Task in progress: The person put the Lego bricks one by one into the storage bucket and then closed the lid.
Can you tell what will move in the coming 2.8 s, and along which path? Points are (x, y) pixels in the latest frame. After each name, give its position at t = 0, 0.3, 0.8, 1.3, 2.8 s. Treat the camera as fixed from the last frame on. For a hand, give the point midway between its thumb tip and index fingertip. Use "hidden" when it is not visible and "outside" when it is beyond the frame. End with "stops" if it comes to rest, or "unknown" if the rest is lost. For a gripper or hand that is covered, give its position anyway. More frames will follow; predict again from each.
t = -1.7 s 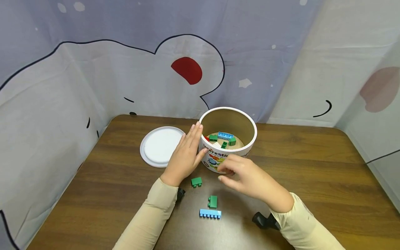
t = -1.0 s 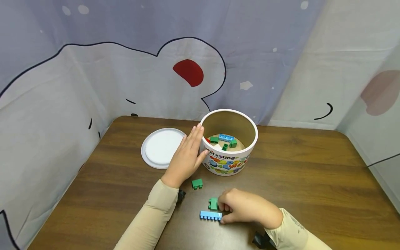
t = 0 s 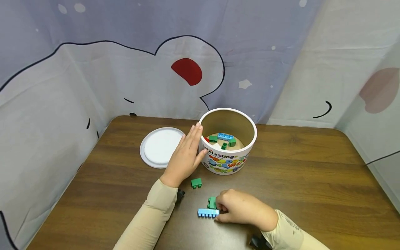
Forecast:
long blue brick: (208, 212) (209, 213) (212, 204) (216, 179) (212, 136)
right hand: (218, 215) (219, 212) (219, 200) (224, 176) (232, 128)

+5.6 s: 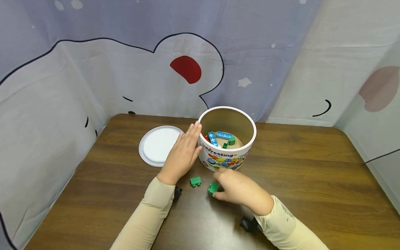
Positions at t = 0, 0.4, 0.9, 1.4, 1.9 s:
green brick: (213, 188) (216, 178) (220, 159) (222, 131) (225, 129)
right hand: (214, 190) (216, 181) (218, 162) (221, 134) (225, 126)

